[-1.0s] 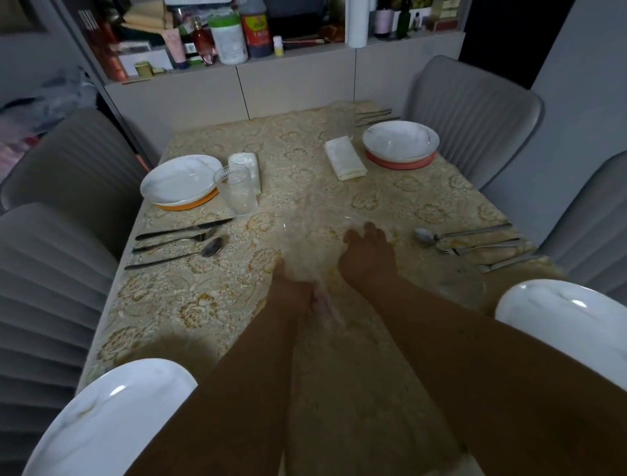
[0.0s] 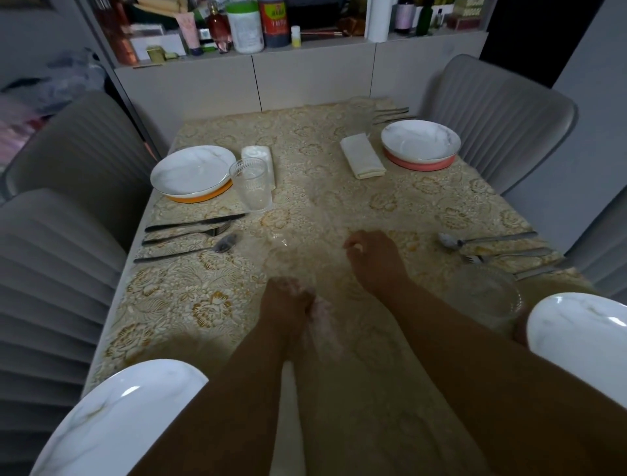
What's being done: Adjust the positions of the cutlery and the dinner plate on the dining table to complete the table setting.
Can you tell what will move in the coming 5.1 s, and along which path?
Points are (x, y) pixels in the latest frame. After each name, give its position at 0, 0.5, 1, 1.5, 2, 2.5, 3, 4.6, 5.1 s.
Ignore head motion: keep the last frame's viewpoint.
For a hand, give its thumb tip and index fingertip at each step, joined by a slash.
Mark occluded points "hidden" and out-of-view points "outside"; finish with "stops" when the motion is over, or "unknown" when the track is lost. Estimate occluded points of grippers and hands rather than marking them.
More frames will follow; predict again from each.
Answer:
clear plastic wrappers: (309, 290) (311, 289) (310, 291) (310, 292) (311, 294) (315, 293) (333, 290) outside outside
left hand: (310, 293)/(307, 293) (328, 290)/(307, 283) (310, 283)/(293, 280) (309, 281)/(293, 277) (310, 279)/(293, 277) (294, 265)/(315, 276) (326, 290)/(335, 292) unknown
right hand: (349, 246)/(345, 248) (352, 245)/(353, 236) (355, 248)/(357, 244) (365, 233)/(369, 222) (363, 221)/(380, 213) (328, 282)/(321, 273) (344, 267)/(343, 267) outside outside

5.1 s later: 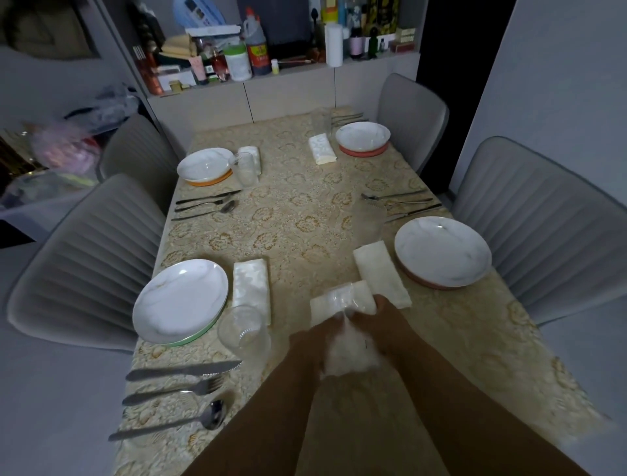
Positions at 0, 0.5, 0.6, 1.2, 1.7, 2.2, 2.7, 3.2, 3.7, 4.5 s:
clear plastic wrappers: (347, 319) (336, 321) (335, 325) (266, 408) outside outside outside outside outside (54, 186)
folded cream napkins: (345, 328) (336, 337) (334, 339) (275, 418) outside outside outside outside outside (53, 190)
right hand: (342, 306)/(358, 299) (338, 320)/(333, 316) (336, 323)/(330, 320) (262, 395)/(272, 398) outside outside outside outside outside (57, 178)/(74, 181)

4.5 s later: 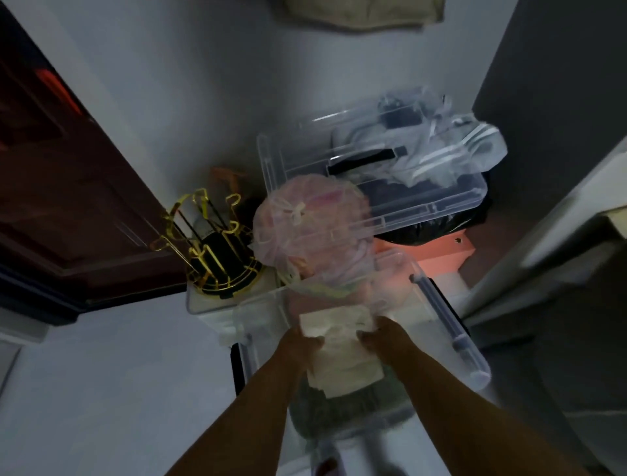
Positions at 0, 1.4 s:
left hand: (324, 338)/(316, 333) (282, 321)/(261, 314)
right hand: (355, 329)/(367, 320) (365, 316)/(370, 316)

